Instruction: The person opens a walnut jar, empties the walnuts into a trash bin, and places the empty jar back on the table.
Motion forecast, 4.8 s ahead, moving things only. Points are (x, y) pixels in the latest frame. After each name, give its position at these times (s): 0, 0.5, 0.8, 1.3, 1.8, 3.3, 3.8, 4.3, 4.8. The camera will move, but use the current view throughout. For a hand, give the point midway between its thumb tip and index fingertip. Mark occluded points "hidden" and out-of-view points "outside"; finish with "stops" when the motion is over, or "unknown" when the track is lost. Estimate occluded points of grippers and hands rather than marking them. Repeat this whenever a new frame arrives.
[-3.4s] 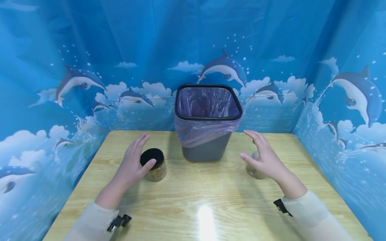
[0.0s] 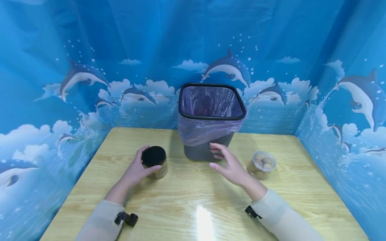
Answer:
clear plastic walnut jar: (157, 167) (157, 168) (158, 169) (162, 169) (166, 168) (176, 164) (178, 163) (180, 162) (181, 161)
black round jar lid: (154, 157) (154, 157) (155, 158) (158, 158) (162, 157) (170, 155) stops
left hand: (152, 155) (153, 156) (154, 158) (158, 157) (161, 157) (169, 155) stops
right hand: (210, 154) (203, 156) (202, 157) (199, 158) (194, 158) (185, 159) (181, 161) stops

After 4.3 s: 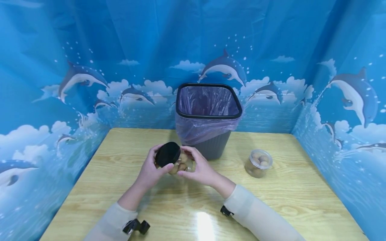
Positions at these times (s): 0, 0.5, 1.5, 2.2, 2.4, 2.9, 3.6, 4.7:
clear plastic walnut jar: (178, 161) (179, 160) (182, 160) (185, 161) (186, 161) (186, 161) (189, 161) (189, 161)
black round jar lid: (167, 155) (167, 153) (170, 155) (172, 156) (172, 157) (173, 157) (176, 156) (176, 155)
left hand: (167, 154) (166, 153) (168, 154) (171, 154) (173, 156) (175, 158) (173, 153) (177, 155)
right hand: (180, 160) (180, 160) (183, 161) (185, 162) (185, 163) (186, 164) (188, 162) (189, 163)

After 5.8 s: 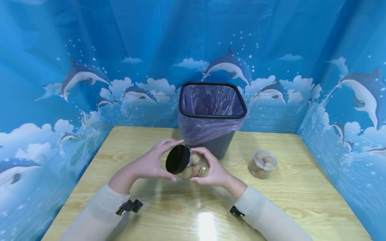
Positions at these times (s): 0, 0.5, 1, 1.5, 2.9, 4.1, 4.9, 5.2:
black round jar lid: (179, 159) (179, 158) (178, 157) (180, 156) (178, 158) (176, 155) (167, 157) (165, 161)
left hand: (179, 160) (181, 160) (180, 157) (181, 157) (182, 160) (179, 153) (169, 153) (165, 158)

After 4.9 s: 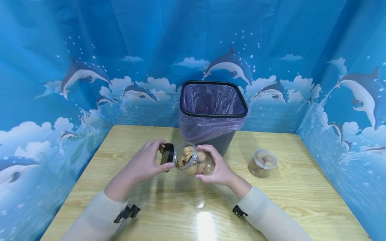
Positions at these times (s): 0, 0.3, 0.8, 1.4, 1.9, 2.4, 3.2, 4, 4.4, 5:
black round jar lid: (168, 156) (166, 160) (166, 169) (166, 176) stops
left hand: (170, 152) (166, 157) (167, 167) (167, 175) (167, 175) (163, 175) (163, 179) (163, 180) (162, 179) (163, 176)

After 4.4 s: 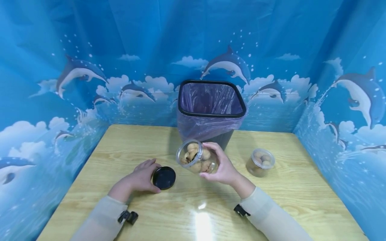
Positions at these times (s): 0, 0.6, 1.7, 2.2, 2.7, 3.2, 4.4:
clear plastic walnut jar: (198, 157) (199, 156) (204, 155) (205, 154) (206, 152) (209, 151) (238, 131)
left hand: (161, 179) (161, 176) (168, 143) (173, 127) (181, 117) (187, 114) (188, 116)
right hand: (202, 160) (204, 159) (209, 158) (211, 157) (213, 156) (215, 155) (244, 133)

